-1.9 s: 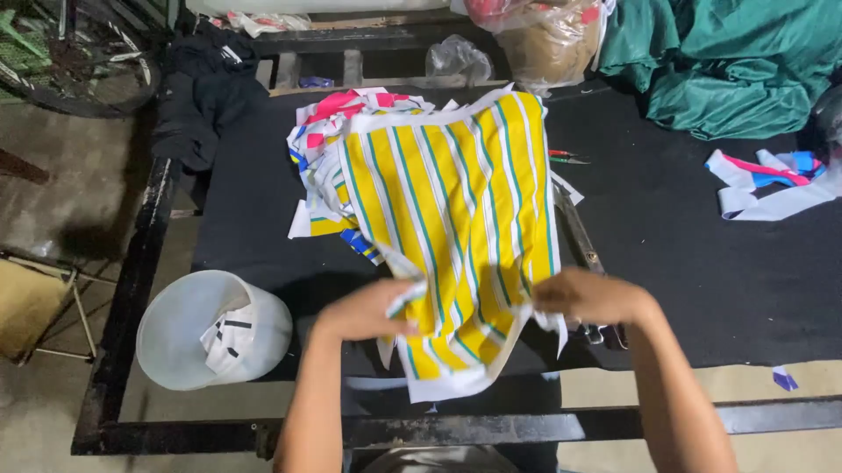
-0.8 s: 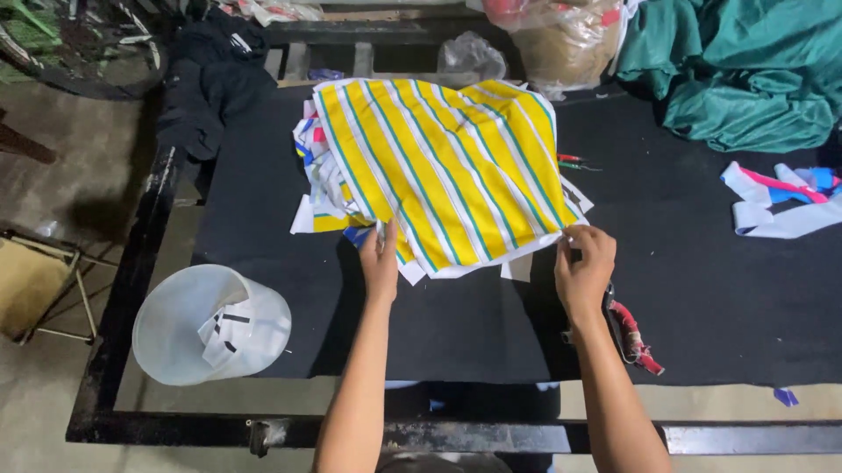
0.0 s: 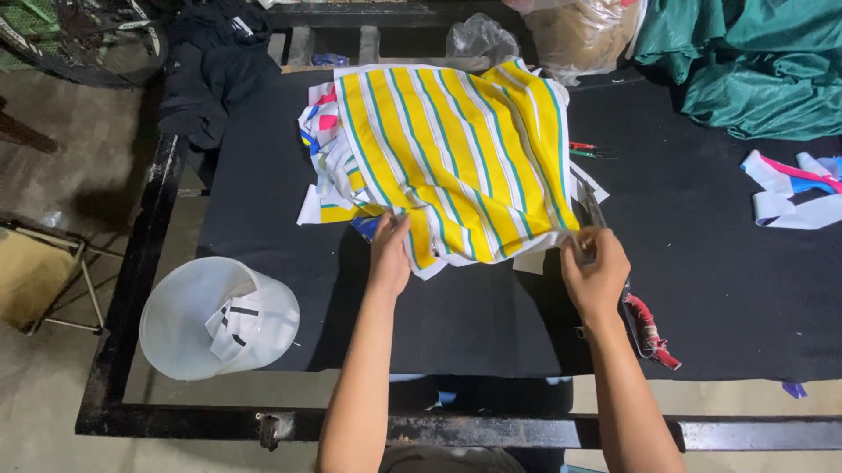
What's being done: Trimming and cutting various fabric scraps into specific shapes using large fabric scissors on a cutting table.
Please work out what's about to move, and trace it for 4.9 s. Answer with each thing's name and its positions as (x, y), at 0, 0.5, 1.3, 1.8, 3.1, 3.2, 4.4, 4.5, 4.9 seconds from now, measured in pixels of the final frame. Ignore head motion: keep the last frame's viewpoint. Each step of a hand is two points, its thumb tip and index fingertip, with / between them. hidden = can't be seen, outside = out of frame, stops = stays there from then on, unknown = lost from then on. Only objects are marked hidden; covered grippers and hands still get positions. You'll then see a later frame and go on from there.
yellow striped fabric piece: (460, 160) (458, 161) (467, 156) (470, 155) (462, 195) (466, 218) (498, 141) (495, 160) (489, 181)
left hand: (412, 205)/(408, 199) (416, 208)/(420, 204) (481, 245)/(464, 255) (492, 250)/(480, 261) (450, 226)/(439, 217) (458, 249)/(442, 228) (426, 175)/(390, 163) (435, 205)/(405, 194) (407, 219)/(410, 218)
right hand: (569, 240)/(576, 241) (450, 323)/(479, 237) (455, 288)/(450, 235) (461, 287)/(463, 240) (495, 327)/(483, 292) (515, 351)/(486, 312) (636, 165)/(641, 152) (615, 206)/(615, 189) (609, 246)/(600, 217)

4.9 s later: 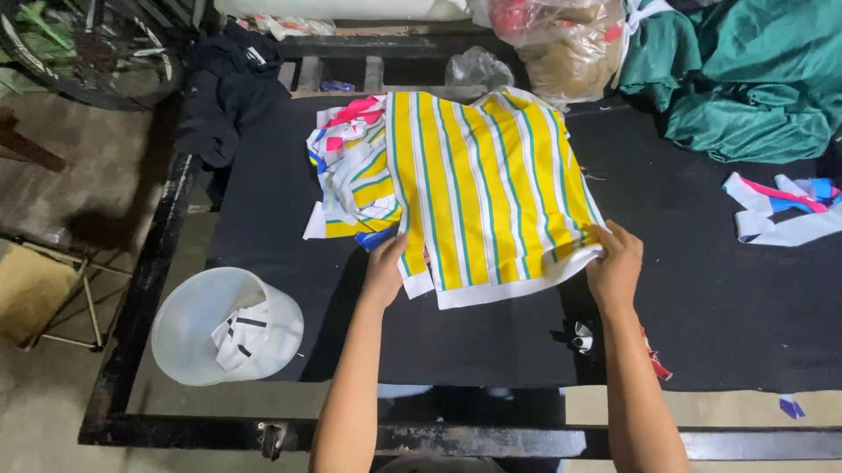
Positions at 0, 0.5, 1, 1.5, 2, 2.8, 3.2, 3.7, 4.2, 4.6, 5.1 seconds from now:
large fabric scissors with wrapped handles: (587, 336) (587, 336) (587, 336) (596, 344) (602, 373) (533, 327) (502, 319) (506, 305) (461, 322) (468, 304) (445, 318)
left hand: (411, 228)/(413, 229) (410, 229)/(419, 224) (426, 242)/(419, 228) (425, 222)/(427, 225) (415, 220)/(426, 212) (418, 214)/(418, 211) (416, 215)/(413, 204) stops
right hand: (601, 257)/(592, 230) (624, 279)/(661, 240) (615, 336)/(626, 310) (591, 353)/(618, 311) (628, 429)/(592, 407) (544, 430)/(570, 375) (526, 420)/(561, 369) (535, 406)/(573, 372) (493, 398)/(461, 370) (492, 374)/(480, 340) (468, 372)/(447, 350)

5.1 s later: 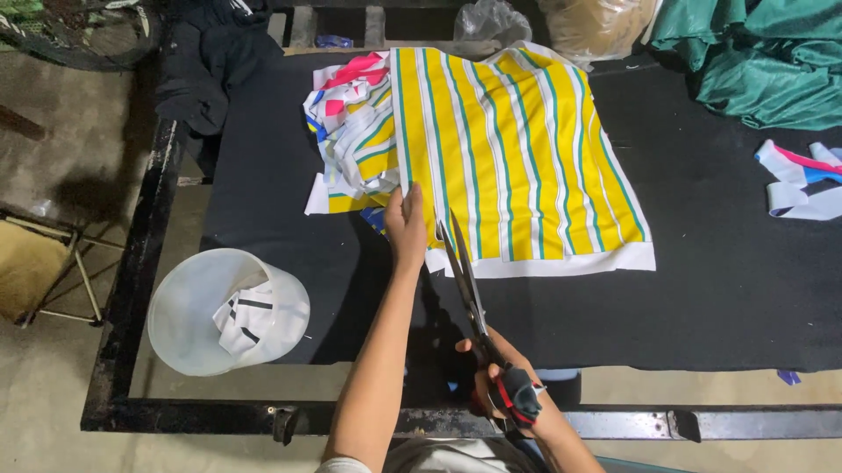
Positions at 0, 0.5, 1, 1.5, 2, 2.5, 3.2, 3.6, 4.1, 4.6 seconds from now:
large fabric scissors with wrapped handles: (479, 326) (458, 278) (455, 264) (458, 265) (459, 266) (459, 260) (460, 260) stops
right hand: (488, 365)/(462, 338) (451, 312)/(445, 293) (440, 302)/(449, 260) (450, 304)/(452, 271) (453, 308)/(449, 282) (448, 299)/(447, 261) (444, 297)/(444, 270) (452, 295)/(451, 266) (453, 289)/(448, 266) (451, 292)/(454, 253)

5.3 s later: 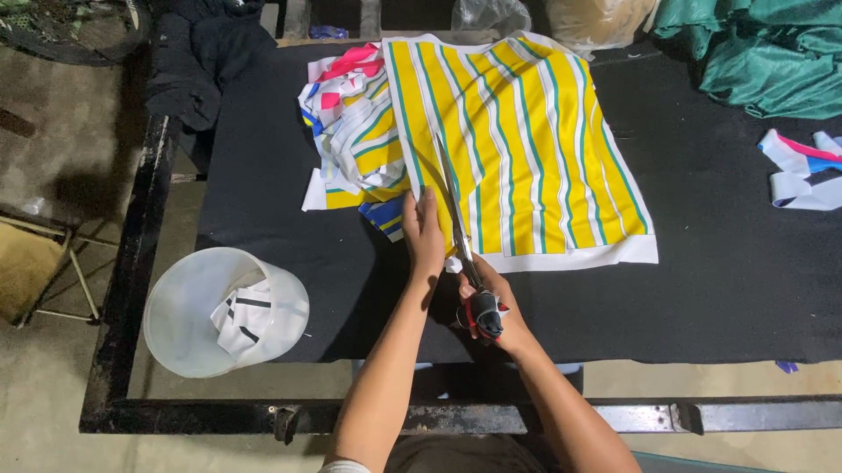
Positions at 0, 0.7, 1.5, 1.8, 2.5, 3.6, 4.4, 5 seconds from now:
yellow striped fabric piece: (510, 150) (511, 150) (512, 152) (513, 150) (518, 155) (515, 162) (511, 155) (530, 194)
large fabric scissors with wrapped handles: (463, 247) (463, 247) (463, 251) (463, 252) (498, 289) (482, 301) (501, 309) (501, 309)
left hand: (431, 186)/(426, 183) (429, 183)/(419, 182) (431, 185)/(419, 184) (431, 185)/(420, 183) (430, 199)/(423, 195) (424, 194)/(415, 194) (447, 201)/(440, 204) (470, 234)/(458, 228)
right hand: (456, 284)/(448, 271) (456, 284)/(454, 278) (454, 283)/(454, 265) (454, 283)/(453, 266) (484, 346)/(495, 281) (556, 339)/(508, 298) (655, 266)/(651, 269) (664, 350)/(655, 357)

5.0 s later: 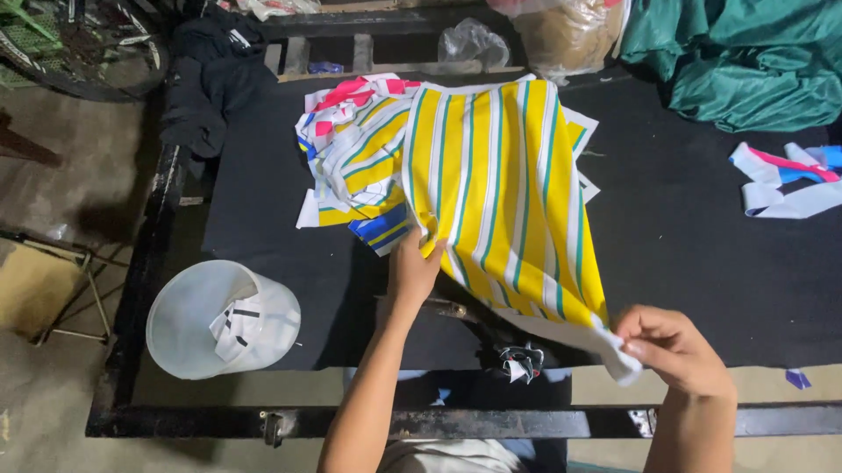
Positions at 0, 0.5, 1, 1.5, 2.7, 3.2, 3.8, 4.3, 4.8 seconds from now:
yellow striped fabric piece: (500, 204) (551, 124) (544, 61) (488, 158) stops
left hand: (449, 243)/(439, 238) (450, 111)/(439, 101) (442, 55)/(439, 49) (439, 201)/(428, 187) (428, 206)/(409, 200) (408, 198)/(403, 203) stops
right hand: (626, 346)/(620, 353) (714, 106)/(699, 85) (716, 118)/(706, 130) (616, 224)/(614, 221) (575, 246)/(582, 230) (568, 247)/(576, 233) (544, 254)/(544, 240) (525, 283)/(521, 268) (515, 283)/(512, 277)

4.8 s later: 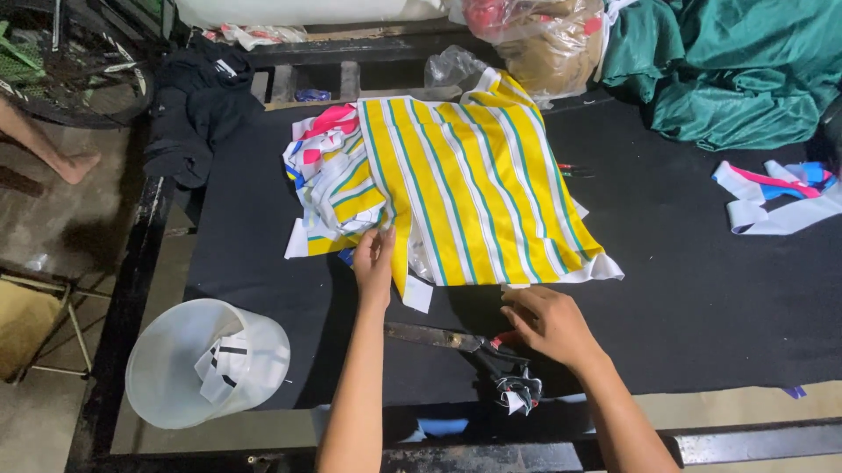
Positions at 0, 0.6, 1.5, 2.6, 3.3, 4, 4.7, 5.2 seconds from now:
large fabric scissors with wrapped handles: (474, 343) (465, 342) (494, 363) (485, 346) (467, 341) (436, 292) stops
right hand: (507, 312)/(504, 306) (503, 377)/(489, 333) (531, 404)/(503, 350) (484, 409)/(492, 354) (477, 396)/(470, 352) (438, 335)/(437, 296) (443, 319)/(442, 286) (443, 321)/(442, 290)

